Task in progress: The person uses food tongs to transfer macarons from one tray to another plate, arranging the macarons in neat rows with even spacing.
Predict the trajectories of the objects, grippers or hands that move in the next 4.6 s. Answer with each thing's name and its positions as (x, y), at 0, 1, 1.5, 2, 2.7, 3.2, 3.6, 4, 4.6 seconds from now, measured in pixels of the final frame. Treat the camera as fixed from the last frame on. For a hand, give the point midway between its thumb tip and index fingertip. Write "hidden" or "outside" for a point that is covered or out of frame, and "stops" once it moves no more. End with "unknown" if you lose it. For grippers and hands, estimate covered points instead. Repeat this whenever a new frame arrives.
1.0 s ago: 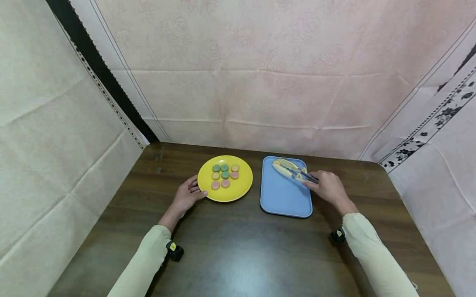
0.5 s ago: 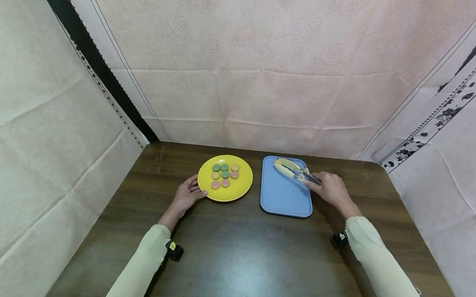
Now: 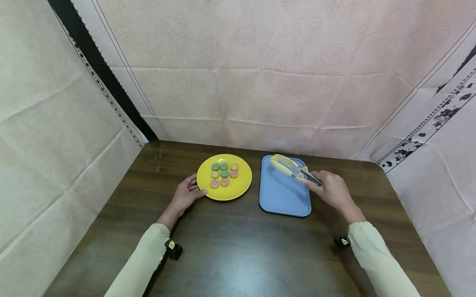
cream and steel food tongs: (296, 171) (275, 173) (263, 180) (260, 184) (259, 186) (273, 180) (303, 175) (329, 179) (341, 185)
yellow macaron: (274, 159) (250, 162) (239, 171) (235, 178) (235, 182) stops
right hand: (306, 178) (286, 179) (273, 185) (268, 188) (266, 191) (282, 187) (311, 184) (336, 188) (346, 194)

